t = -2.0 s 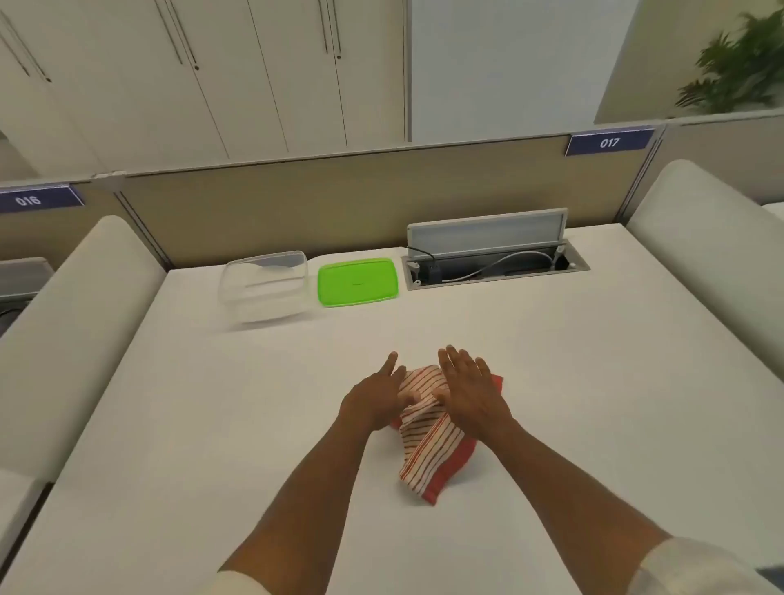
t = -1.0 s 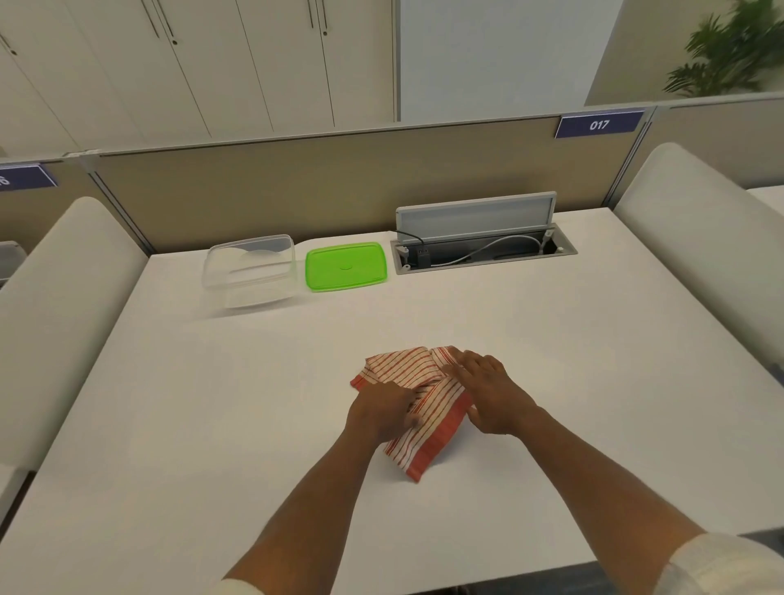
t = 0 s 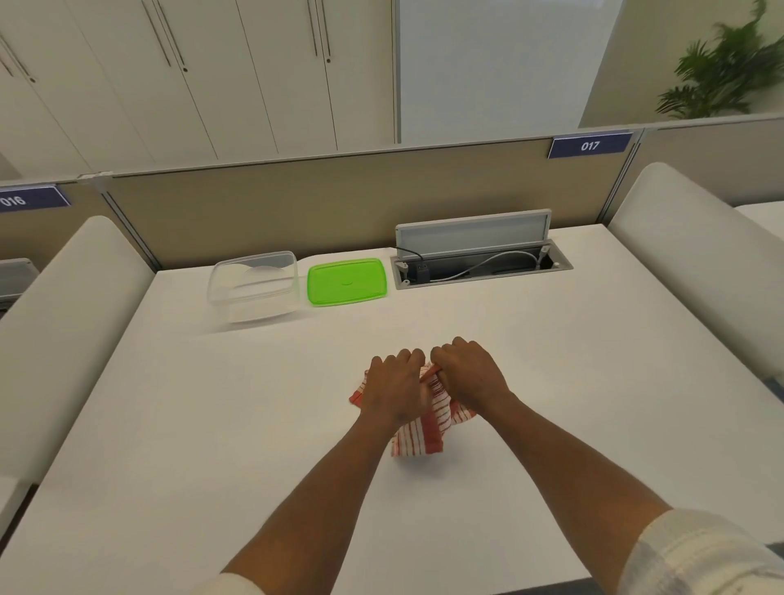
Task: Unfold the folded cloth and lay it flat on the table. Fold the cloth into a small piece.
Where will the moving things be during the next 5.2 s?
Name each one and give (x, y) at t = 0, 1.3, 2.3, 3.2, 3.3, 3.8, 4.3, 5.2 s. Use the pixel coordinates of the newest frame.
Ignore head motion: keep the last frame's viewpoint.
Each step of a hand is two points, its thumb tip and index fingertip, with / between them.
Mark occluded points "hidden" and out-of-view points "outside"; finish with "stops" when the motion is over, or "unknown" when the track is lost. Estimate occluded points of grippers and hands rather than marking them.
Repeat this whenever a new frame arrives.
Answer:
red and white striped cloth: (423, 415) (387, 338) (394, 257) (394, 399) (393, 394) (394, 374) stops
left hand: (430, 380)/(420, 360) (294, 248)/(305, 247) (261, 213)/(266, 212) (271, 377)/(280, 374) (270, 368)/(276, 369) (288, 338)/(288, 344) (292, 342)/(288, 347) (308, 350)/(299, 353)
right hand: (446, 369)/(448, 372) (486, 268)/(494, 264) (551, 184)/(549, 181) (516, 375)/(520, 371) (509, 361)/(514, 359) (484, 311)/(492, 315) (474, 330)/(484, 319) (300, 418)/(296, 406)

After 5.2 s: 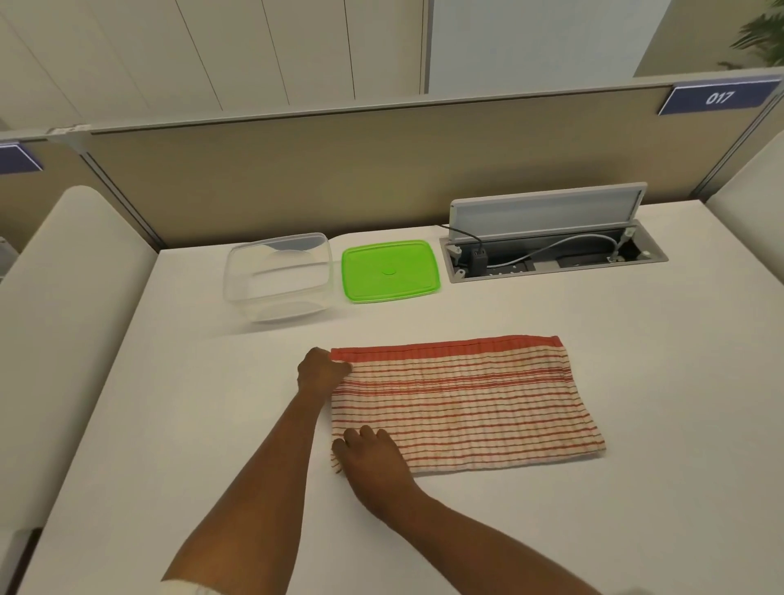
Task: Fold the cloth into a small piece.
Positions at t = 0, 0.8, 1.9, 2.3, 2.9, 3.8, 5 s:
red and white striped cloth: (459, 405) (481, 401) (496, 398) (496, 397) (490, 400) (496, 371) (482, 366)
left hand: (352, 366)/(339, 367) (444, 304)/(425, 286) (533, 349)/(528, 343) (503, 402)/(499, 387) (446, 469)/(445, 426) (430, 343)/(436, 344) (466, 374)/(453, 338)
right hand: (350, 461)/(343, 444) (462, 412)/(459, 411) (555, 448)/(574, 443) (546, 446)/(549, 412) (553, 463)/(538, 432) (544, 343)/(552, 336) (504, 364)/(509, 327)

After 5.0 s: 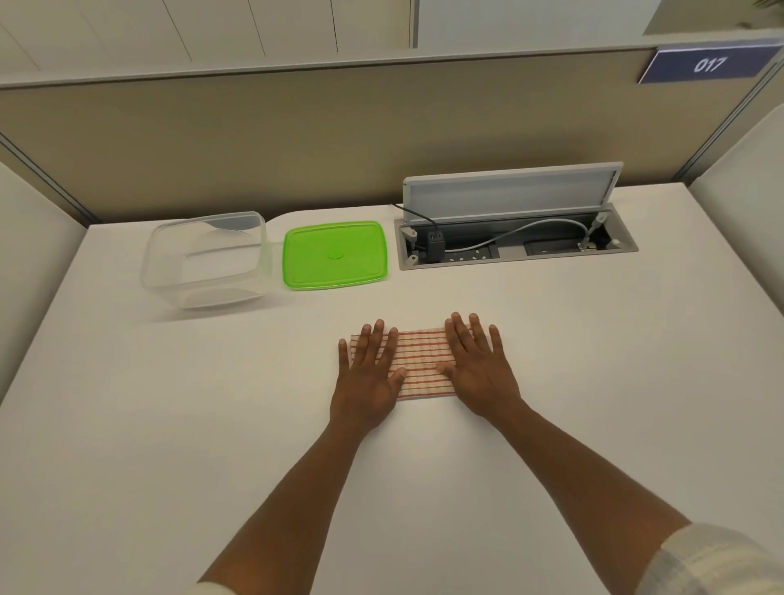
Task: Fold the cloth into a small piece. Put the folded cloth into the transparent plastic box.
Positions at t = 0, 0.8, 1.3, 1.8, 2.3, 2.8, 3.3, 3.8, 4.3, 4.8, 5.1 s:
red and white striped cloth: (419, 363) (414, 370) (413, 384) (386, 405) (328, 388) (225, 298) (183, 237) (204, 248) (214, 259) (212, 259) (207, 258)
left hand: (401, 371)/(390, 332) (373, 368)/(355, 372) (363, 383)/(358, 379) (329, 415)/(324, 408) (265, 390)/(255, 371) (158, 291)/(159, 283) (123, 228)/(122, 227) (154, 231)/(147, 233) (173, 255)/(163, 251) (173, 257)/(158, 243) (168, 247)/(154, 235)
right hand: (441, 362)/(451, 322) (458, 369)/(480, 364) (464, 392)/(459, 369) (435, 406)/(428, 365) (370, 372)/(373, 355) (276, 281)/(282, 277) (227, 218)/(232, 212) (233, 226)/(247, 220) (245, 236)/(253, 224) (241, 249)/(251, 222) (239, 234)/(242, 215)

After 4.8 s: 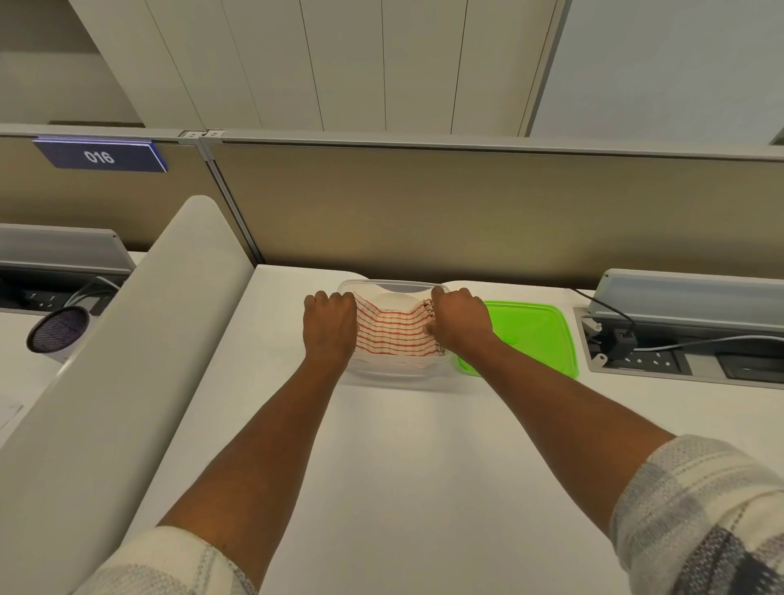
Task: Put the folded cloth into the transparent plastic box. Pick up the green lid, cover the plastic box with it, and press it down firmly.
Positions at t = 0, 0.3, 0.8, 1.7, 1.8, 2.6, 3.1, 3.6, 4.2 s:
green plastic lid: (517, 339) (517, 339) (517, 339) (536, 344) (551, 343) (486, 305) (400, 310) (390, 316) (390, 317)
left hand: (356, 321)/(344, 304) (360, 313)/(347, 297) (487, 365)/(496, 363) (500, 378)/(512, 378) (507, 369)/(519, 371) (430, 320)/(413, 281) (347, 306)/(338, 290) (334, 306)/(326, 289) (331, 307)/(324, 287)
right hand: (429, 324)/(440, 296) (437, 311)/(442, 291) (559, 354)/(544, 331) (625, 383)/(600, 363) (635, 377)/(615, 361) (573, 310)/(577, 298) (461, 307)/(466, 290) (444, 313)/(453, 299) (446, 309)/(449, 285)

